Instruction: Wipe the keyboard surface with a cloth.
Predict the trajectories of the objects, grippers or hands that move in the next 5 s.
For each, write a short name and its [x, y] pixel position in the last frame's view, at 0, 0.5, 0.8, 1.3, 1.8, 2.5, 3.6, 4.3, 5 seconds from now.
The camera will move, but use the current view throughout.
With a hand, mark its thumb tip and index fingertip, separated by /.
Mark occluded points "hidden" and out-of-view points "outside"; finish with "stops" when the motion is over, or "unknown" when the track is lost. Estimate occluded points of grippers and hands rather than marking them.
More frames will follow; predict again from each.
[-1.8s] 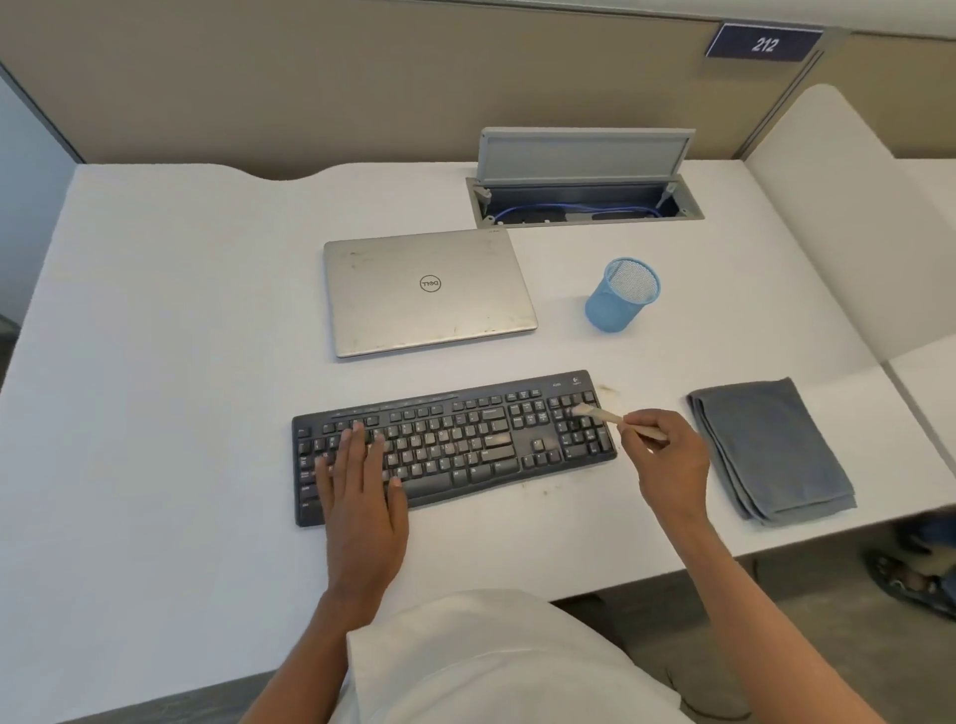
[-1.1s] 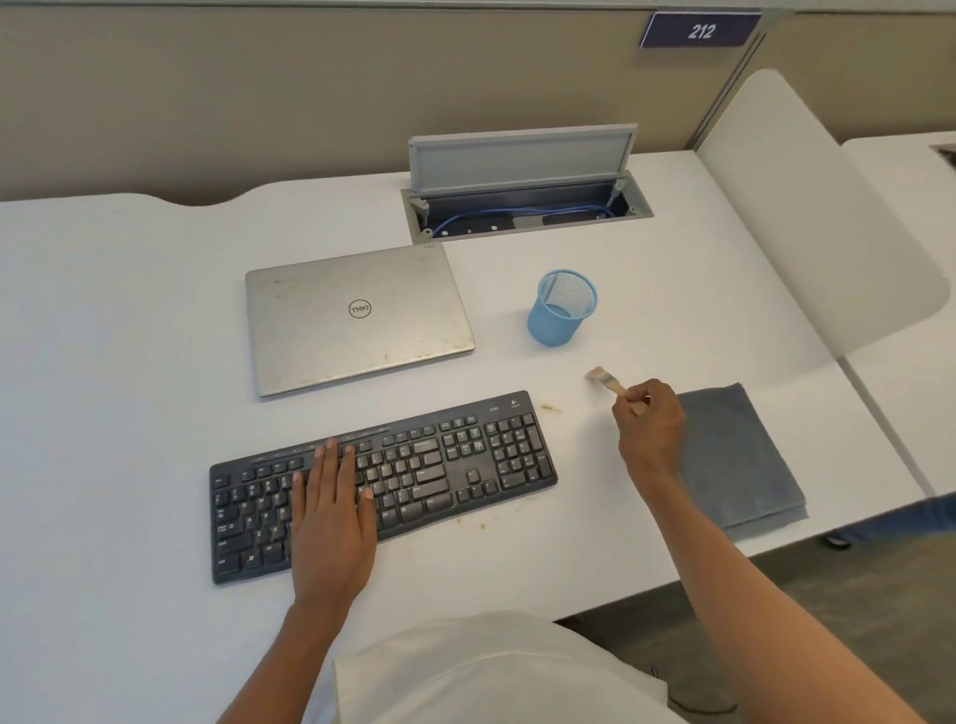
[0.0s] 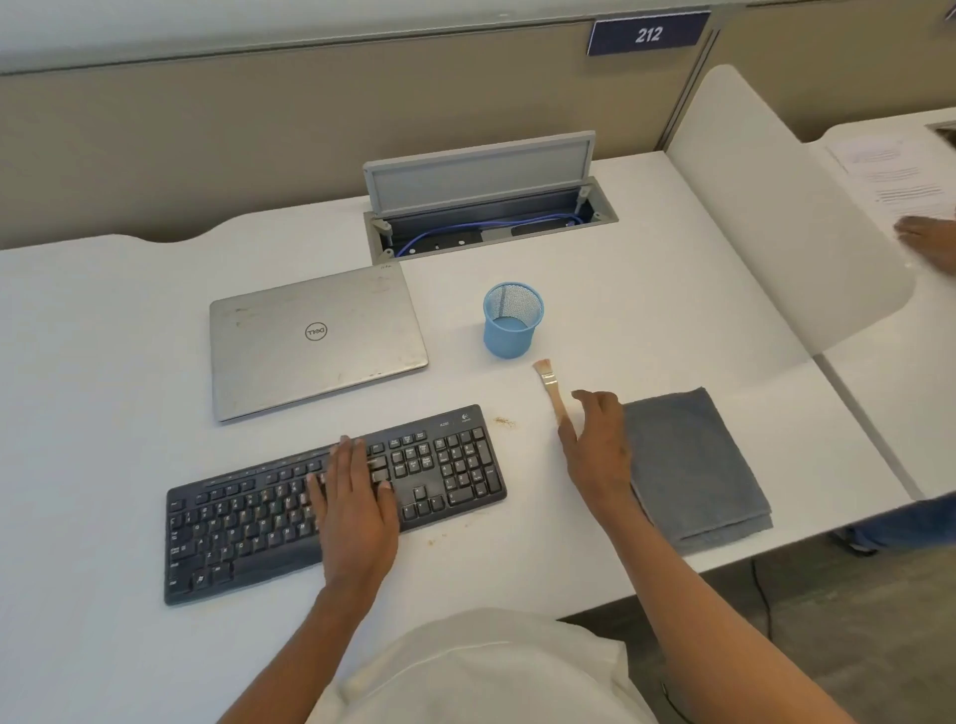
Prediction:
gray cloth: [693, 469] [693, 469] [673, 468] [679, 469] [604, 431] [439, 419] [463, 445] [475, 464] [457, 467]
left hand: [376, 482]/[358, 446] [628, 474]/[600, 435] [634, 451]/[591, 430] [645, 455]/[634, 454] [589, 420]/[596, 387] [407, 394]/[411, 379] [353, 457]/[347, 415] [341, 478]/[329, 439] [337, 477]/[328, 441]
right hand: [569, 421]/[577, 400] [713, 453]/[744, 432] [709, 444]/[736, 426] [706, 446]/[714, 441] [621, 420]/[618, 423] [455, 443]/[485, 407] [441, 508]/[453, 454] [446, 447]/[465, 400] [430, 456]/[439, 409]

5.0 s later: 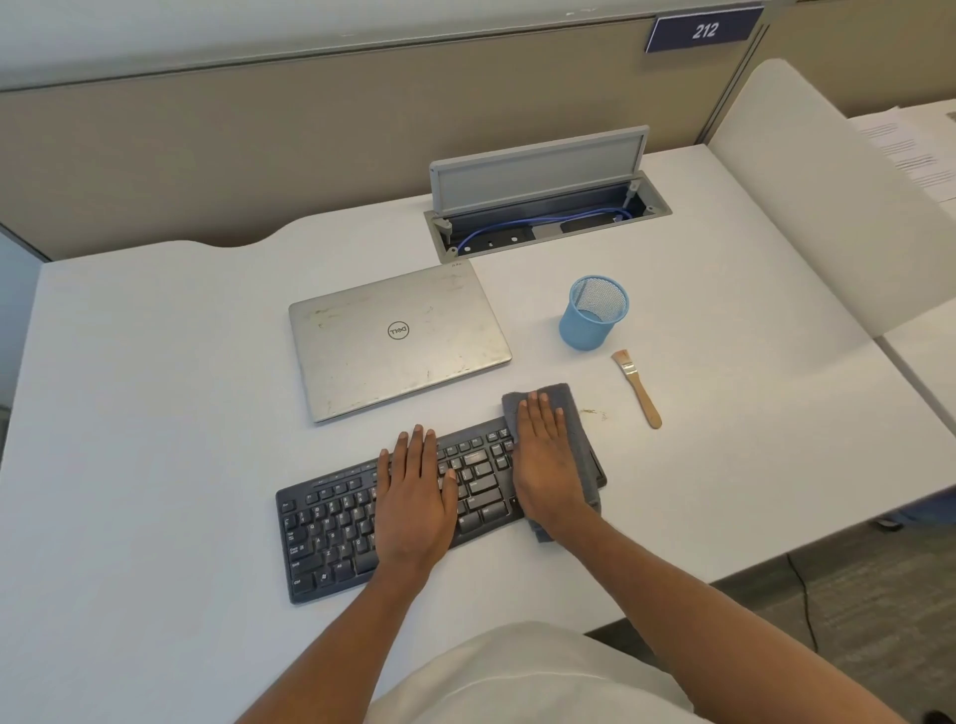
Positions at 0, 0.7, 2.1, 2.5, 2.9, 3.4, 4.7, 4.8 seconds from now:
gray cloth: [559, 457] [502, 482] [508, 489] [508, 472] [601, 457] [474, 469] [426, 502] [392, 510]
left hand: [443, 471]/[425, 437] [417, 464]/[405, 435] [424, 468]/[414, 442] [419, 468]/[409, 442] [420, 470]/[412, 442] [404, 463]/[395, 432] [297, 528]/[288, 484] [293, 527]/[286, 484]
right hand: [526, 447]/[531, 401] [468, 506]/[433, 465] [474, 488]/[476, 426] [503, 497]/[463, 451] [584, 456]/[572, 396] [427, 481]/[421, 433] [392, 512]/[377, 445] [359, 519]/[342, 457]

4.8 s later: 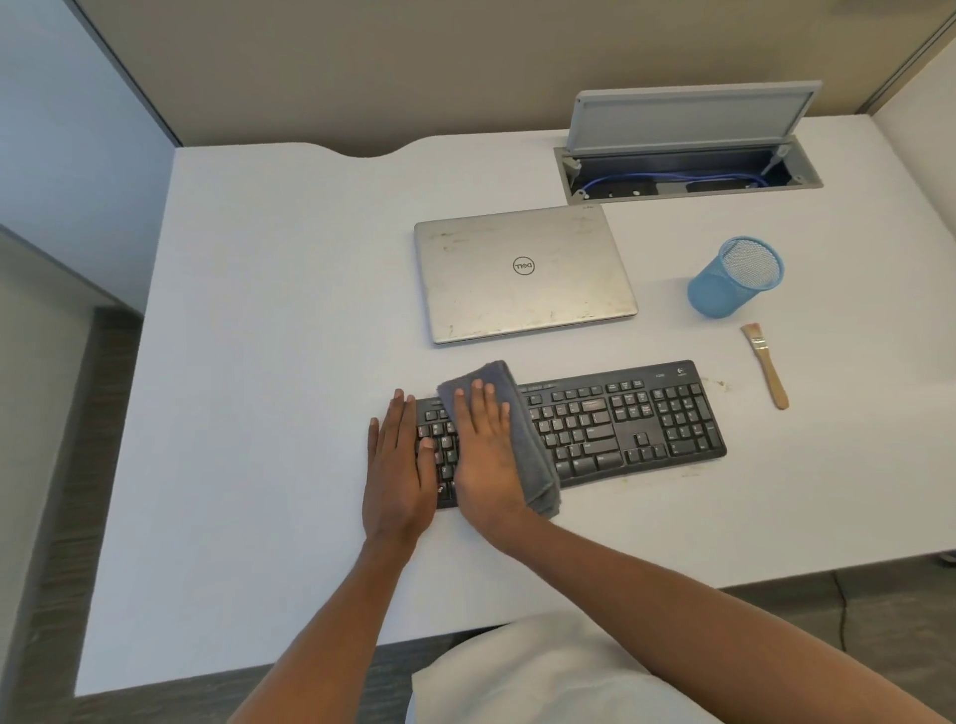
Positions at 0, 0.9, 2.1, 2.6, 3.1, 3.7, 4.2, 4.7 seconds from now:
gray cloth: [511, 440] [540, 447] [591, 443] [501, 448] [616, 452] [702, 433] [703, 430] [721, 415]
left hand: [417, 438]/[408, 397] [414, 439]/[410, 402] [412, 441]/[411, 404] [409, 439]/[409, 405] [420, 442]/[413, 406] [587, 497]/[556, 386] [590, 496]/[576, 382] [597, 490]/[585, 367]
right hand: [474, 443]/[469, 379] [545, 468]/[486, 441] [558, 451]/[555, 377] [476, 465]/[443, 408] [609, 467]/[564, 424] [676, 450]/[646, 402] [673, 446]/[647, 398] [711, 430]/[707, 366]

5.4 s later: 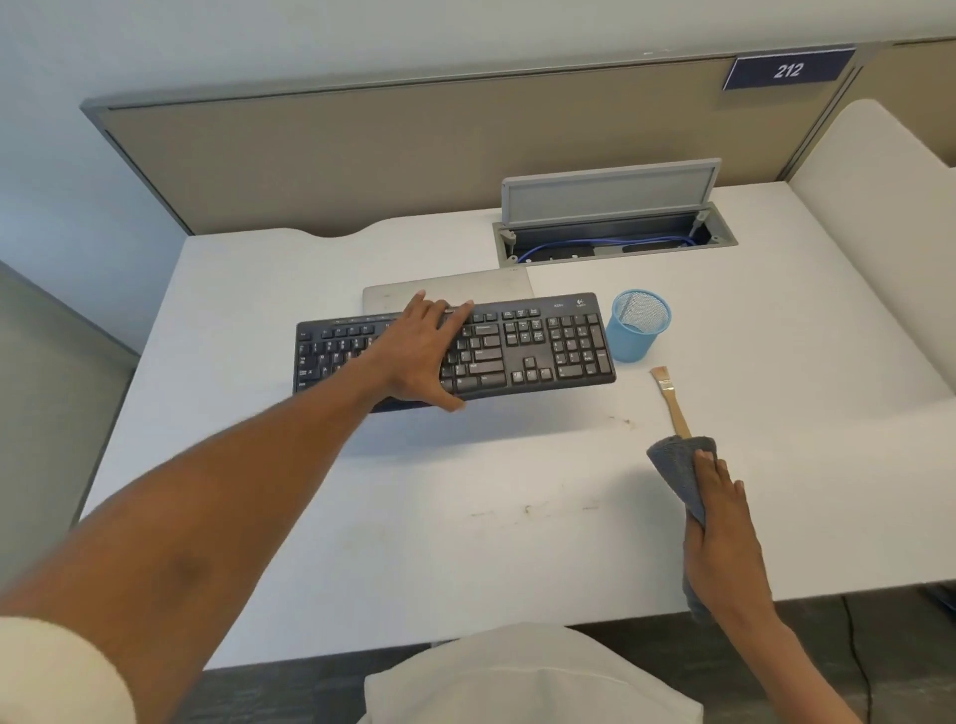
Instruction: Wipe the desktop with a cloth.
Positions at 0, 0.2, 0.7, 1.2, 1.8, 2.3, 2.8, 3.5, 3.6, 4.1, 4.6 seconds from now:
gray cloth: [698, 505] [701, 519] [632, 510] [635, 424] [569, 467] [553, 451] [564, 421] [386, 503] [394, 527] [521, 628] [653, 585]
black keyboard: [453, 354] [446, 322] [466, 302] [472, 304] [472, 299] [470, 311] [453, 306] [419, 331] [418, 338] [436, 364] [445, 367]
left hand: [475, 403]/[464, 301] [469, 370]/[461, 270] [480, 356]/[479, 256] [485, 358]/[486, 258] [485, 353]/[485, 253] [482, 361]/[480, 265] [460, 357]/[462, 262] [419, 384]/[423, 290] [420, 393]/[425, 297] [446, 425]/[445, 324] [458, 428]/[457, 322]
right hand: [695, 507]/[701, 458] [700, 524]/[707, 475] [597, 508]/[601, 464] [635, 413]/[628, 375] [571, 443]/[555, 406] [534, 464]/[508, 419] [555, 406]/[546, 371] [369, 518]/[337, 526] [382, 537]/[349, 551] [520, 644]/[486, 668] [648, 535]/[609, 523]

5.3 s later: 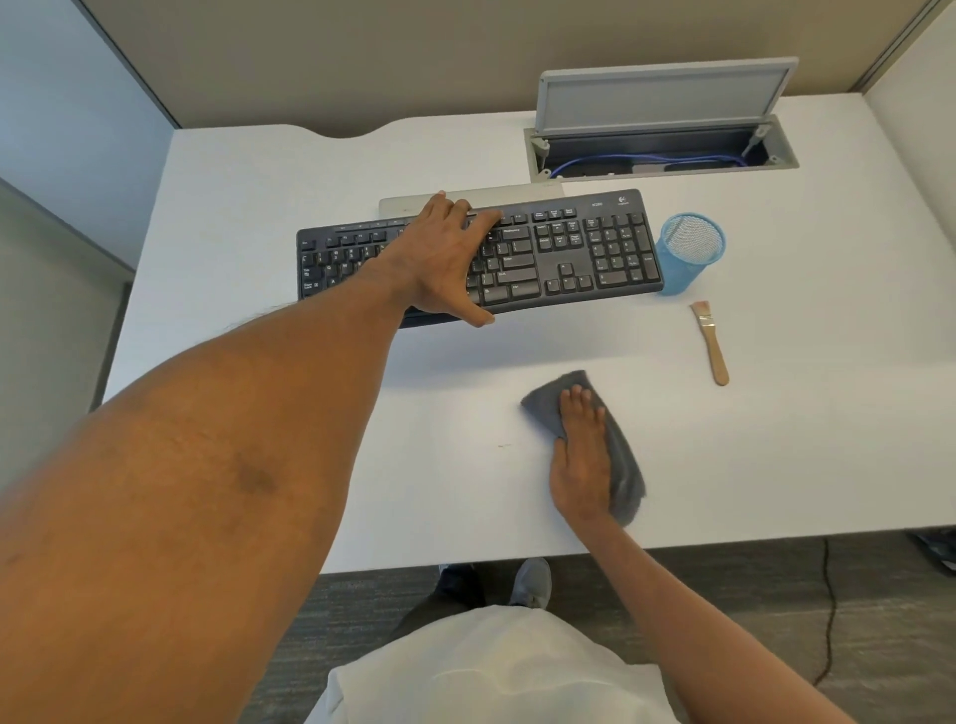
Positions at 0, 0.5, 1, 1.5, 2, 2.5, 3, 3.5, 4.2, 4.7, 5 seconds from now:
gray cloth: [595, 445] [513, 472] [644, 577] [770, 584] [672, 482] [627, 403] [407, 388] [497, 465] [686, 495] [686, 494] [688, 484]
black keyboard: [478, 261] [479, 260] [484, 269] [482, 269] [474, 260] [448, 232] [422, 226] [433, 279] [469, 369] [467, 378] [466, 378]
left hand: [494, 323]/[491, 215] [492, 321]/[490, 211] [503, 333]/[499, 216] [505, 341]/[500, 217] [489, 330]/[483, 210] [458, 297]/[460, 188] [428, 285]/[431, 180] [447, 335]/[448, 236] [482, 429]/[485, 329] stops
right hand: [561, 433]/[562, 398] [498, 475]/[468, 487] [653, 588]/[621, 604] [778, 544]/[743, 518] [657, 476]/[662, 434] [603, 375]/[620, 345] [368, 375]/[383, 334] [467, 473]/[456, 427] [664, 472]/[679, 431] [663, 467]/[679, 426] [664, 456]/[680, 413]

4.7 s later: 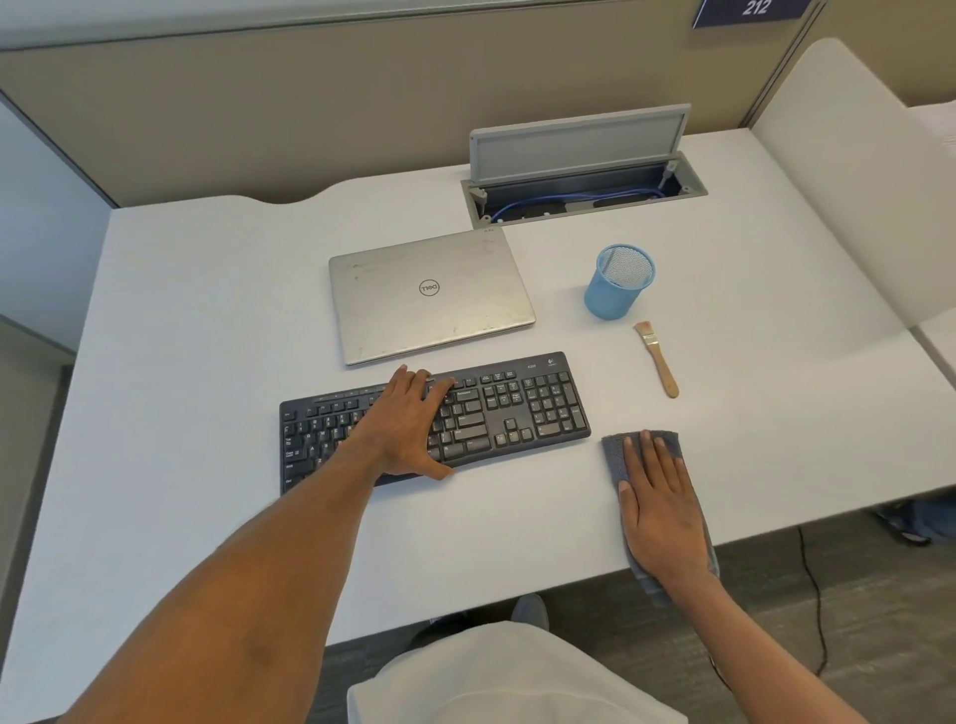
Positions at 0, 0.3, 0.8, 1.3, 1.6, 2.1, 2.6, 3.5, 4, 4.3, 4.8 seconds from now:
gray cloth: [657, 508] [657, 497] [660, 481] [664, 480] [713, 478] [782, 455] [802, 426] [832, 407] [777, 431] [779, 429] [777, 423]
left hand: [457, 475]/[446, 379] [455, 474]/[446, 378] [467, 460]/[450, 375] [624, 475]/[636, 427] [665, 480]/[678, 429] [738, 449]/[750, 402] [772, 436]/[772, 388] [788, 347]/[762, 350] [734, 376]/[720, 357] [737, 368]/[715, 359] [725, 368]/[709, 352]
right hand: [632, 484]/[641, 442] [632, 473]/[640, 429] [632, 456]/[634, 417] [640, 465]/[640, 422] [684, 463]/[682, 422] [753, 435]/[751, 395] [816, 400]/[836, 382] [789, 399]/[789, 376] [816, 405]/[800, 386] [792, 379]/[778, 373] [811, 368]/[795, 361]

